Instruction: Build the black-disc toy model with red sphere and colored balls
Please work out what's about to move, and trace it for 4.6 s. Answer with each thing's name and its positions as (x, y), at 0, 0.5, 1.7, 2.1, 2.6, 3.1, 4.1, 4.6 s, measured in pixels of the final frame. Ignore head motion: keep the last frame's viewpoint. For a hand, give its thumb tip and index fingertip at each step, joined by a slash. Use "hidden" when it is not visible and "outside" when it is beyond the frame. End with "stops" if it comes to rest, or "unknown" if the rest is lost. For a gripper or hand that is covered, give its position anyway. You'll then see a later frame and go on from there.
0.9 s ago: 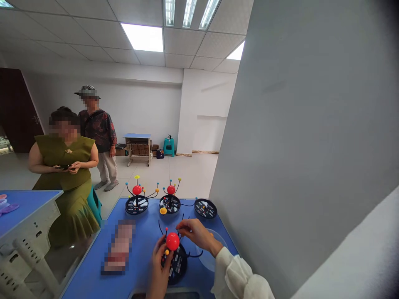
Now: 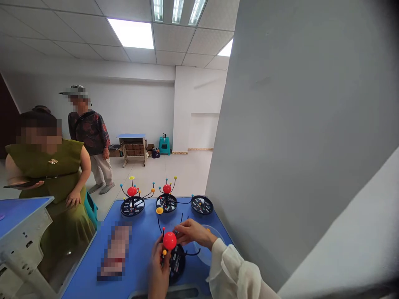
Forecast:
black-disc model with red sphere: (170, 257) (170, 256) (170, 253) (170, 253) (170, 253) (171, 253) (170, 264) (169, 269)
blue ball: hidden hidden hidden hidden hidden hidden (197, 245) (187, 246)
right hand: (202, 224)/(204, 232) (203, 227)/(206, 233) (206, 229)/(203, 229) (204, 232)/(205, 228) (204, 231)/(203, 230) (248, 231)/(246, 233) (227, 237)/(222, 233) (218, 232)/(214, 230)

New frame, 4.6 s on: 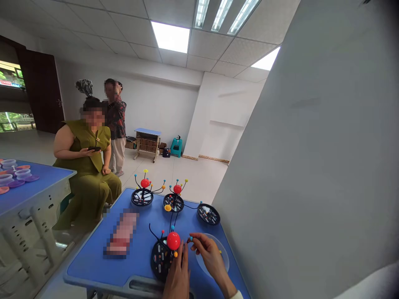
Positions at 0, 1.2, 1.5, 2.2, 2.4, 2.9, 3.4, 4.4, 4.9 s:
left hand: (212, 267)/(217, 244) (208, 274)/(219, 247) unknown
right hand: (224, 235)/(218, 233) (220, 236)/(215, 237) (218, 237)/(214, 240) (221, 245)/(216, 249) (220, 245)/(215, 248) (246, 243)/(243, 245) (242, 244)/(242, 249) (228, 226)/(224, 227) (228, 227)/(224, 228)

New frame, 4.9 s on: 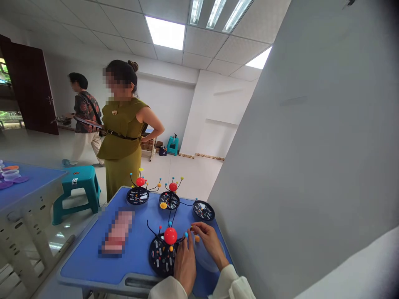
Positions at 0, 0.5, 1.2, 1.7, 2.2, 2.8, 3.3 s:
black-disc model with red sphere: (166, 251) (166, 250) (164, 251) (164, 251) (165, 260) (169, 267) (168, 268)
tiny yellow ball: (191, 228) (190, 228) (194, 239) stops
orange ball: (197, 238) (197, 238) (197, 225) (197, 218) (163, 218) (143, 228) (143, 229)
left hand: (212, 254)/(221, 230) (212, 257)/(221, 232) (211, 270)/(222, 258) (177, 227)/(177, 219) (182, 217)/(185, 218) (188, 216)/(188, 217) (188, 216)/(188, 217)
right hand: (223, 223)/(219, 224) (220, 223)/(218, 226) (229, 237)/(225, 237) (228, 218)/(224, 215) (200, 213)/(197, 210) (185, 211)/(180, 213) (185, 210)/(178, 214)

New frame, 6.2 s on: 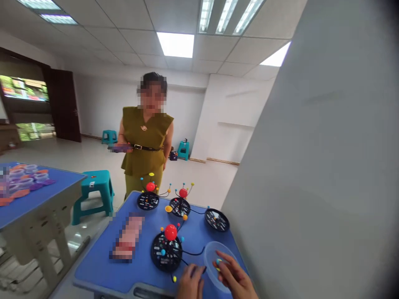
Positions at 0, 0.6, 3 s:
small teal ball: (218, 262) (211, 273) (185, 287)
yellow ringed ball: hidden (217, 264) (216, 252)
left hand: (233, 278)/(237, 271) (231, 282)/(237, 292) outside/(240, 282)
right hand: (250, 261)/(247, 253) (243, 274)/(241, 272) (251, 252)/(246, 247)

